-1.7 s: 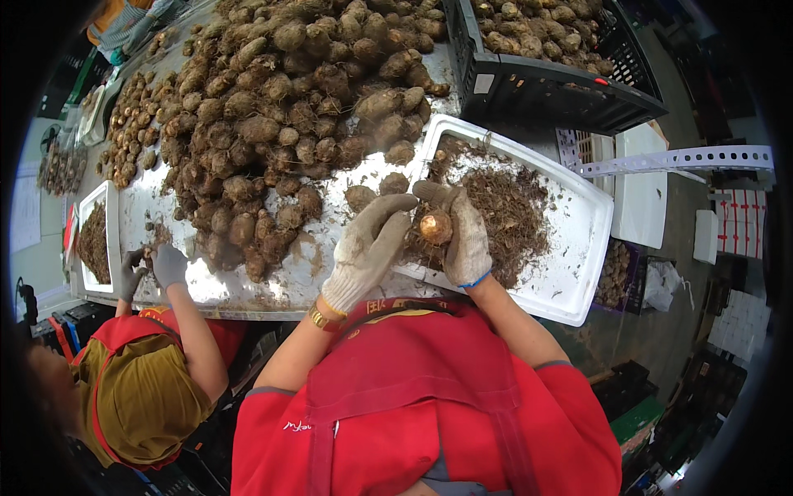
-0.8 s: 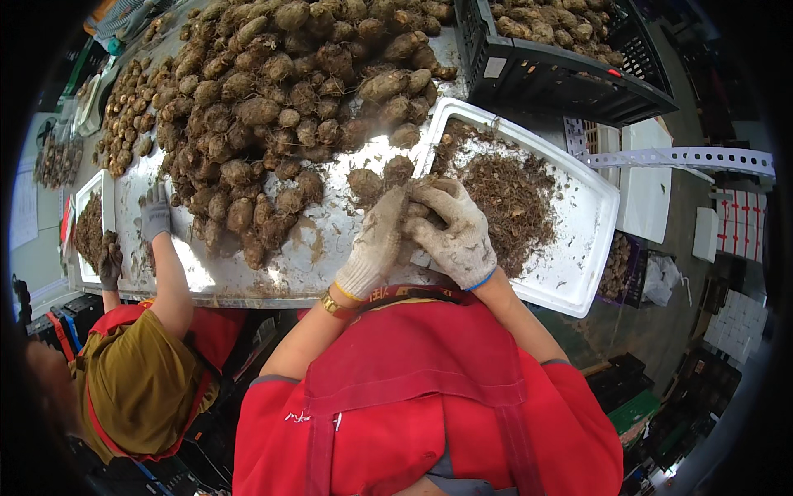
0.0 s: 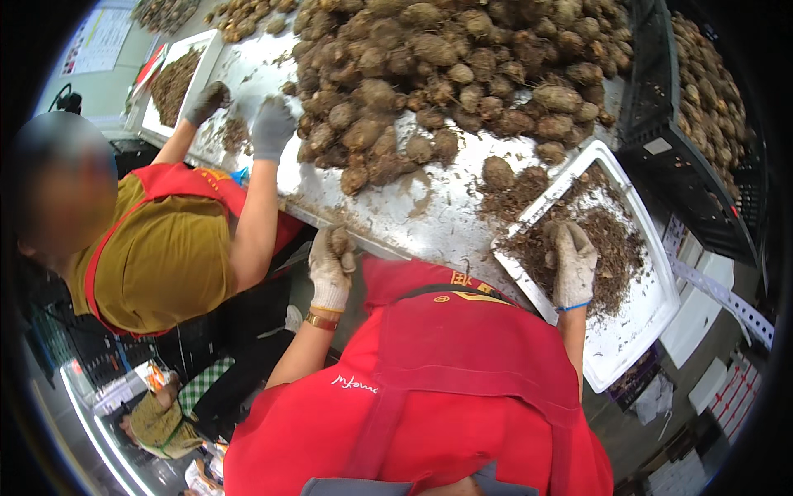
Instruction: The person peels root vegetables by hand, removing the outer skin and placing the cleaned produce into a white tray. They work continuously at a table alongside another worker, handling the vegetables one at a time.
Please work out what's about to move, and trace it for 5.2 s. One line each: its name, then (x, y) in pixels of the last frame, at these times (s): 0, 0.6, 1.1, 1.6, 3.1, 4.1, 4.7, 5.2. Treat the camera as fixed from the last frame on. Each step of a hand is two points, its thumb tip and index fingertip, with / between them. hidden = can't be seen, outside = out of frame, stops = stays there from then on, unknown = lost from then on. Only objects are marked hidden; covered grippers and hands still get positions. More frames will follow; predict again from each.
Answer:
brown taro root: (339, 242) (332, 250) (342, 242) (332, 249) (375, 97) (524, 197) (552, 192) (561, 222)
left hand: (322, 223)/(341, 229) (317, 238)/(339, 244) (329, 227)/(336, 234) (314, 239)/(330, 239) (378, 109)/(373, 96) (513, 191)/(517, 169) (515, 163)/(533, 181) (539, 222)/(551, 195)
right hand: (558, 226)/(552, 222) (564, 230)/(553, 227) (563, 229)/(551, 227) (555, 223)/(542, 226) (564, 245)/(553, 243) (518, 216)/(531, 180) (554, 217)/(559, 195) (578, 231)/(565, 223)

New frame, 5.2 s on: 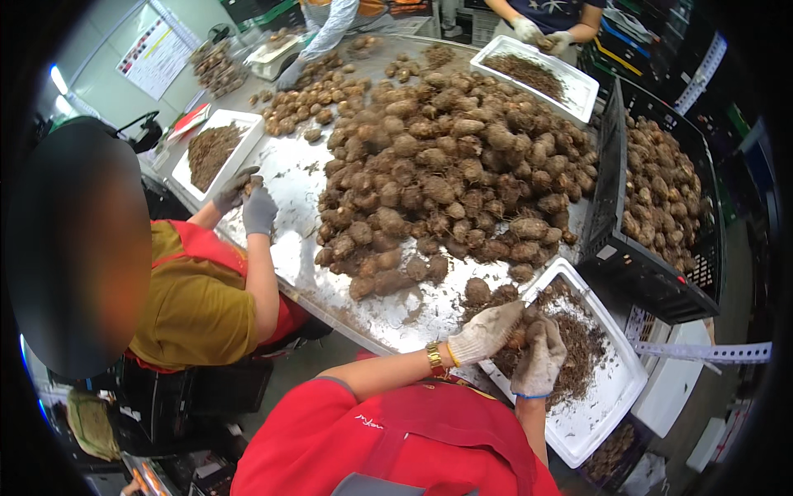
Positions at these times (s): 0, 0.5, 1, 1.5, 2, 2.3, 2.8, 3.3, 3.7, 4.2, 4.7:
brown taro root: (525, 325) (510, 312) (507, 325) (508, 323) (505, 321) (510, 323) (502, 319) (502, 329) (502, 332) (501, 321) (510, 328)
left hand: (509, 327)/(520, 306) (509, 307)/(524, 302) (507, 329)/(509, 308) (502, 300)/(518, 315) (498, 292)/(516, 316) (503, 291)/(524, 318) (495, 286)/(520, 316) (499, 294)/(516, 315) (497, 298)/(515, 328) (487, 289)/(510, 314) (500, 306)/(512, 315)
right hand: (537, 328)/(527, 324) (568, 340)/(574, 333) (523, 316)/(520, 303) (524, 333)/(530, 314) (520, 349)/(524, 335) (523, 334)/(533, 322) (549, 355)/(552, 341) (518, 336)/(521, 328) (525, 343)/(535, 327) (520, 356)/(522, 351) (510, 348)/(520, 346)

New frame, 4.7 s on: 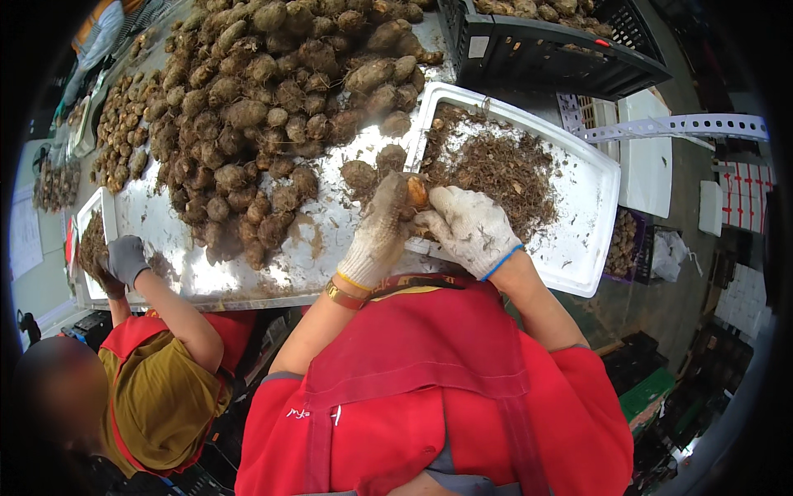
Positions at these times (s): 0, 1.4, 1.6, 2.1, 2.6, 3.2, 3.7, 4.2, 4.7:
brown taro root: (413, 195) (425, 193) (435, 209) (440, 205) (439, 196) (411, 198) (411, 216) (394, 216) (405, 214)
left hand: (384, 179)/(411, 177) (434, 216)/(413, 165) (441, 230)/(428, 173) (442, 207)/(443, 174) (401, 173)/(411, 158) (377, 185)/(409, 177) (397, 195)/(403, 182) (388, 202)/(389, 185) (405, 228)/(401, 203)
right hand: (424, 218)/(437, 208) (489, 193)/(490, 171) (447, 203)/(437, 178) (431, 198)/(438, 161) (436, 202)/(448, 159) (448, 193)/(445, 180) (411, 172)/(407, 181) (406, 214)/(401, 185) (415, 199)/(413, 187)

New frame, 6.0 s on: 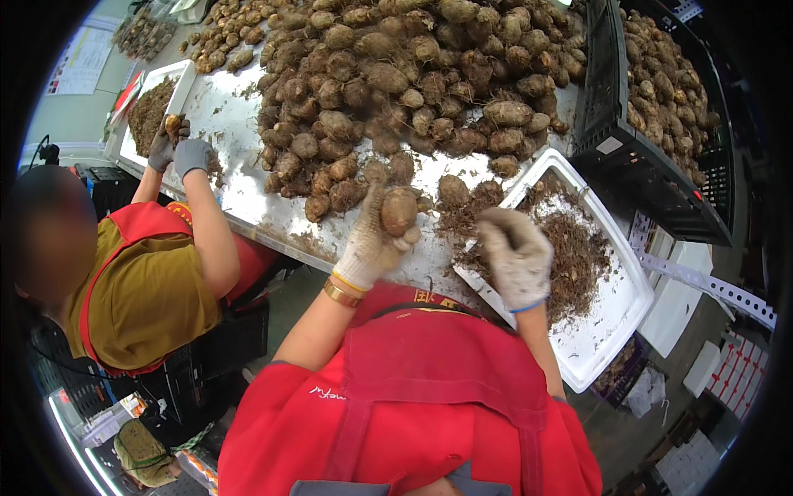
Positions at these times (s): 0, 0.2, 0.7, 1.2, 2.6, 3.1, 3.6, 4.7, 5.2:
brown taro root: (399, 211) (381, 213) (374, 218) (219, 20) hidden hidden hidden hidden hidden
brown taro root: hidden hidden hidden hidden (505, 232) (528, 230) (532, 230) (543, 232) (532, 228)
left hand: (382, 188)/(411, 196) (356, 190)/(396, 198) (358, 192)/(390, 197) (211, 29)/(230, 26) (497, 254)/(502, 211) (485, 204)/(508, 191) (510, 199)/(524, 174) (519, 242)/(528, 213) (547, 245)/(557, 200)
right hand: (485, 224)/(485, 216) (549, 237)/(573, 227) (578, 232)/(597, 211) (564, 243)/(576, 221) (512, 225)/(498, 197) (535, 226)/(538, 201) (542, 217)/(546, 190) (571, 225)/(546, 206) (529, 229)/(518, 208)

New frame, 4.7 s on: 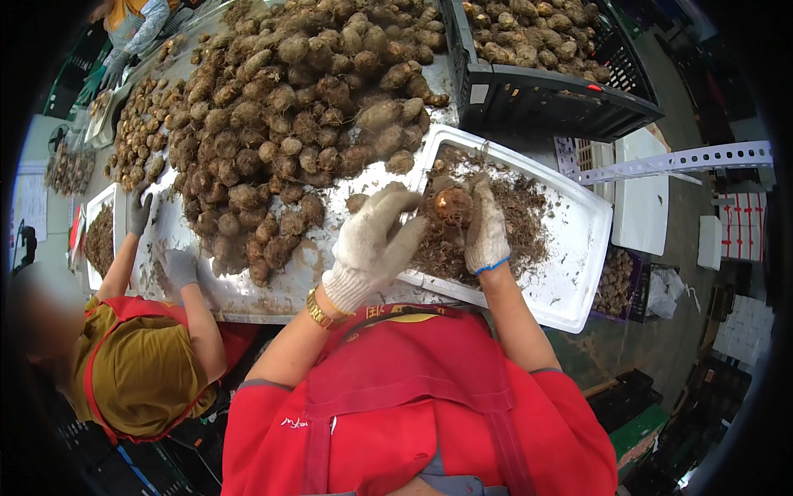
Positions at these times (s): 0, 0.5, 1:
brown taro root: (452, 205) (434, 207) hidden
left hand: (422, 227)/(419, 197) (449, 217)/(442, 171) (451, 198)/(453, 166)
right hand: (472, 186)/(447, 180) (436, 210)/(420, 195) (461, 203)/(445, 190)

